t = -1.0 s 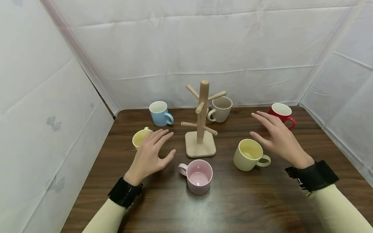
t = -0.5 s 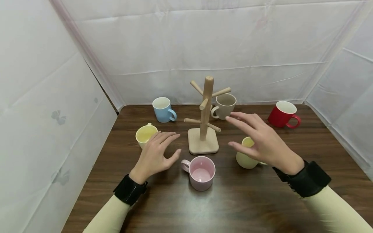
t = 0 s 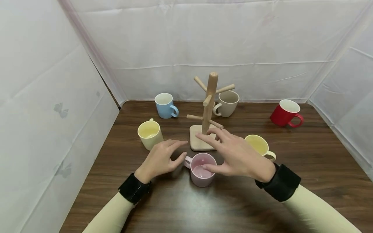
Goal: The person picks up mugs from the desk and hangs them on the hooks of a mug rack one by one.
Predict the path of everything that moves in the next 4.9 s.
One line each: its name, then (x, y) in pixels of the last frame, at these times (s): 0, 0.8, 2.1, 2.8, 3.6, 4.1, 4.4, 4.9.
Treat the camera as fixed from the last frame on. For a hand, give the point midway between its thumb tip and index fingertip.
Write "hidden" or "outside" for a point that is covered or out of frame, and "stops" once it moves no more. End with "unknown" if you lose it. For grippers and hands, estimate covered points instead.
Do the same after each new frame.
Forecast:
pink mug: (202, 170) (202, 170) (201, 173) (205, 172) (207, 161) (208, 158) (208, 157) (208, 154)
left hand: (181, 148) (180, 152) (182, 153) (185, 152) (188, 156) (189, 158) (191, 157) (194, 155)
right hand: (197, 152) (189, 170) (188, 176) (193, 175) (205, 161) (209, 158) (209, 158) (211, 156)

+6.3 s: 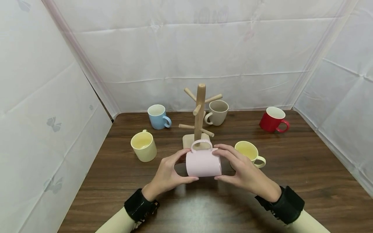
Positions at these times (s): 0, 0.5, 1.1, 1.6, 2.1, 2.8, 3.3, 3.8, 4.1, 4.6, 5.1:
pink mug: (203, 163) (204, 163) (205, 163) (206, 161) (208, 158) (210, 155) (211, 153) (210, 152) (209, 152) (208, 150) (206, 148)
left hand: (189, 165) (190, 165) (191, 165) (192, 162) (194, 160) (196, 155) (196, 154) (196, 153) (196, 153) (195, 151) (193, 150)
right hand: (210, 167) (211, 167) (211, 166) (213, 165) (214, 163) (216, 158) (215, 156) (214, 154) (214, 153) (212, 151) (210, 147)

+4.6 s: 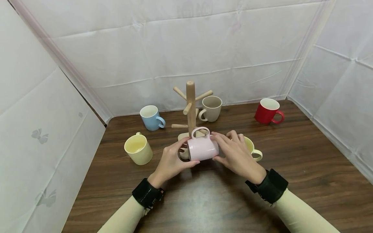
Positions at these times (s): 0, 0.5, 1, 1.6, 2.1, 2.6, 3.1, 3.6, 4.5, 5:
left hand: (190, 150) (188, 149) (187, 148) (189, 148) (189, 148) (188, 147) (188, 148) (188, 148) (187, 147) (181, 143)

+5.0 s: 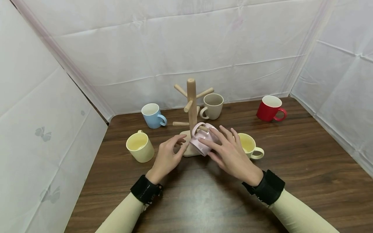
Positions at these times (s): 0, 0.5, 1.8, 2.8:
left hand: (182, 141) (172, 129) (171, 123) (173, 123)
right hand: (200, 148) (201, 137) (200, 130) (197, 130)

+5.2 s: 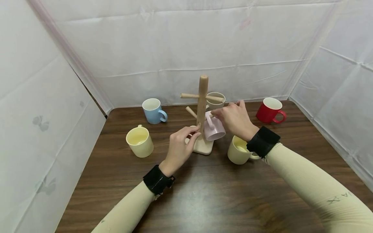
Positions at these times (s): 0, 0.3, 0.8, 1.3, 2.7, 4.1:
left hand: (195, 131) (196, 131) (195, 130) (181, 128) (144, 130) (143, 133)
right hand: (210, 115) (210, 114) (209, 114) (212, 114) (212, 128) (210, 140)

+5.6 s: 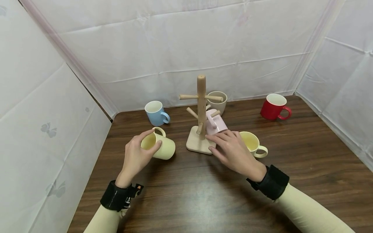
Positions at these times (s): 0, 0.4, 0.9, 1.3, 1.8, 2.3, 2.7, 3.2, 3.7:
pale yellow mug: (159, 146) (170, 151) (181, 158) (188, 161) (194, 163) (196, 163) (198, 162) (199, 161) (198, 157)
left hand: (152, 136) (162, 142) (173, 150) (179, 155) (184, 159) (184, 159) (184, 161) stops
right hand: (203, 143) (201, 144) (201, 146) (202, 147) (201, 159) (203, 159) stops

